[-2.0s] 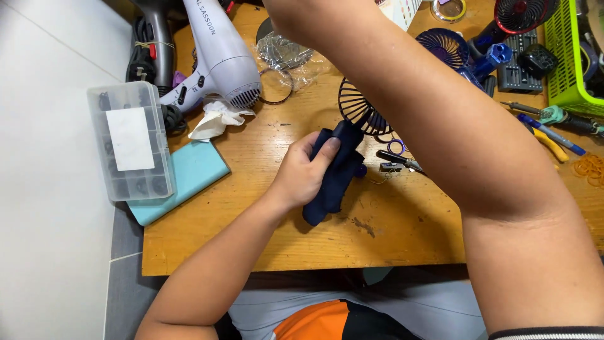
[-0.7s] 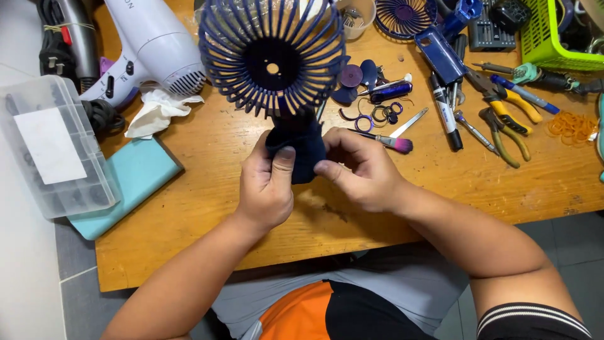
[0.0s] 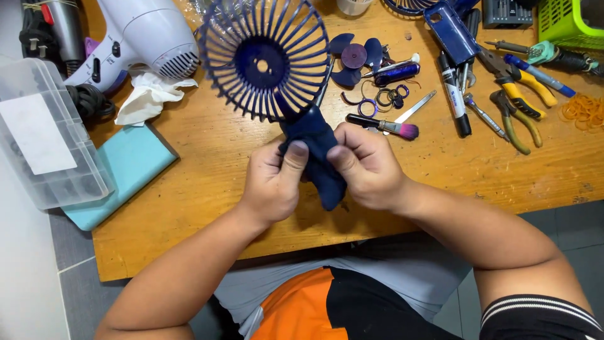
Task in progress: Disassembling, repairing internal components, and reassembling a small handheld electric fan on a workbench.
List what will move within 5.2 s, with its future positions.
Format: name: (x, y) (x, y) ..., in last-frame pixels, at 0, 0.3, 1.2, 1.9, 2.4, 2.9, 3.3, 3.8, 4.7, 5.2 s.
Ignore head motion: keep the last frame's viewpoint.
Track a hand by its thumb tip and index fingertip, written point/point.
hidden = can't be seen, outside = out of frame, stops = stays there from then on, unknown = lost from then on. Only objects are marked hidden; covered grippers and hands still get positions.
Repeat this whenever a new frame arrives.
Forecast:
navy handheld fan housing with grille: (281, 94) (254, 135) (259, 121) (262, 138) (251, 129) (297, 150) (297, 139) (300, 127) (315, 145) (301, 135)
dark navy cloth: (319, 162) (317, 176) (289, 158) (307, 159) (301, 159) (333, 198) (338, 189) (353, 147) (330, 104) (318, 122)
left hand: (300, 144)/(306, 173) (267, 142)/(305, 125) (265, 131)/(302, 104) (288, 157)/(306, 103) (272, 148)/(302, 96) (317, 184)/(333, 155) (311, 166)/(323, 140) (310, 149)/(331, 157) (346, 217)/(328, 192) (342, 208)/(335, 186)
right hand: (327, 147)/(329, 169) (329, 146)/(329, 182) (294, 184)/(302, 128) (312, 174)/(318, 116) (310, 173)/(316, 117) (321, 168)/(318, 133) (330, 149)/(318, 137) (372, 118)/(410, 109) (331, 162)/(331, 88) (315, 167)/(322, 104)

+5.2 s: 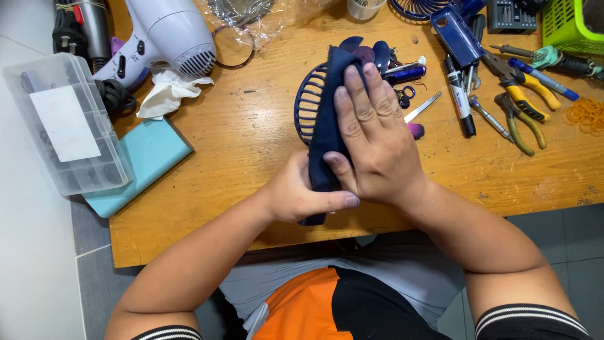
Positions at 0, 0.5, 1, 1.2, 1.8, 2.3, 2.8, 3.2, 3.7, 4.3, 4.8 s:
navy handheld fan housing with grille: (312, 127) (300, 112) (265, 97) (268, 97) (284, 106) (292, 113) (351, 148) (343, 143) (344, 120) (338, 118) (281, 89)
dark navy cloth: (330, 113) (310, 122) (294, 117) (296, 118) (311, 118) (315, 112) (398, 89) (400, 135) (406, 128) (391, 127) (342, 191)
left hand: (350, 198)/(344, 178) (332, 189)/(338, 147) (284, 134)/(292, 117) (284, 140)/(291, 121) (286, 143)/(305, 121) (286, 153)/(325, 173) (340, 189)/(343, 187) (342, 181)/(346, 170) (329, 154)/(349, 148) (341, 156)/(332, 132) (290, 118)/(263, 122)
right hand: (326, 157)/(334, 97) (323, 178)/(316, 127) (451, 278)/(375, 282) (433, 284)/(370, 283) (302, 199)/(295, 127) (312, 179)/(306, 112) (396, 63)/(367, 74) (365, 163)/(359, 110) (395, 113)/(374, 91) (377, 124)/(371, 131) (348, 191)/(357, 164)

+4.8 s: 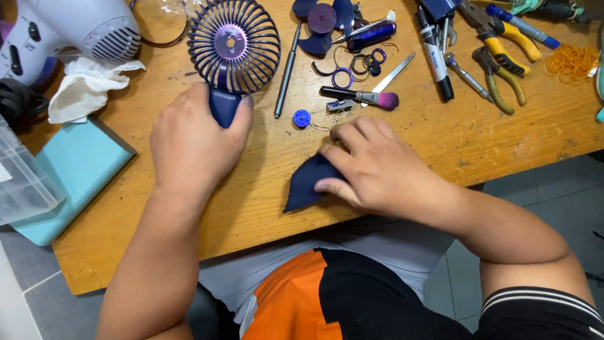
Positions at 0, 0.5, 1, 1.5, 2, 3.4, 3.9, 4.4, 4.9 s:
navy handheld fan housing with grille: (227, 68) (211, 73) (214, 75) stops
dark navy cloth: (313, 179) (334, 149) (334, 149) (334, 149) (334, 149) (334, 149) (334, 149) (319, 144) (327, 176)
blue cylindrical battery with wires: (371, 36) (370, 37) (371, 40) (366, 17) (254, 94) (285, 126) (288, 136) (245, 106) (228, 105)
left hand: (243, 102)/(212, 111) (231, 100)/(191, 97) (245, 99)/(172, 65) (284, 117)/(278, 96) (262, 99)/(276, 85) (294, 129)/(300, 113) (297, 136)/(310, 125) (261, 108)/(277, 97) (242, 94)/(261, 84)
right hand: (319, 182)/(326, 148) (385, 46)/(384, 23) (382, 46)/(392, 29) (378, 29)/outside (295, 116)/(302, 66) (304, 111)/(326, 86) (308, 108)/(328, 79) (312, 156)/(316, 118) (343, 171)/(331, 168)

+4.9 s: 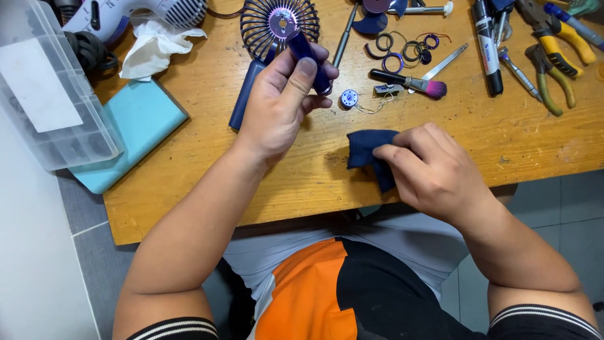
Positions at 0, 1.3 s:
dark navy cloth: (374, 154) (388, 137)
blue cylindrical battery with wires: (310, 63) (346, 95)
left hand: (310, 62)/(325, 55) (351, 98)/(355, 105)
right hand: (393, 150)/(380, 146) (319, 46)/(318, 23)

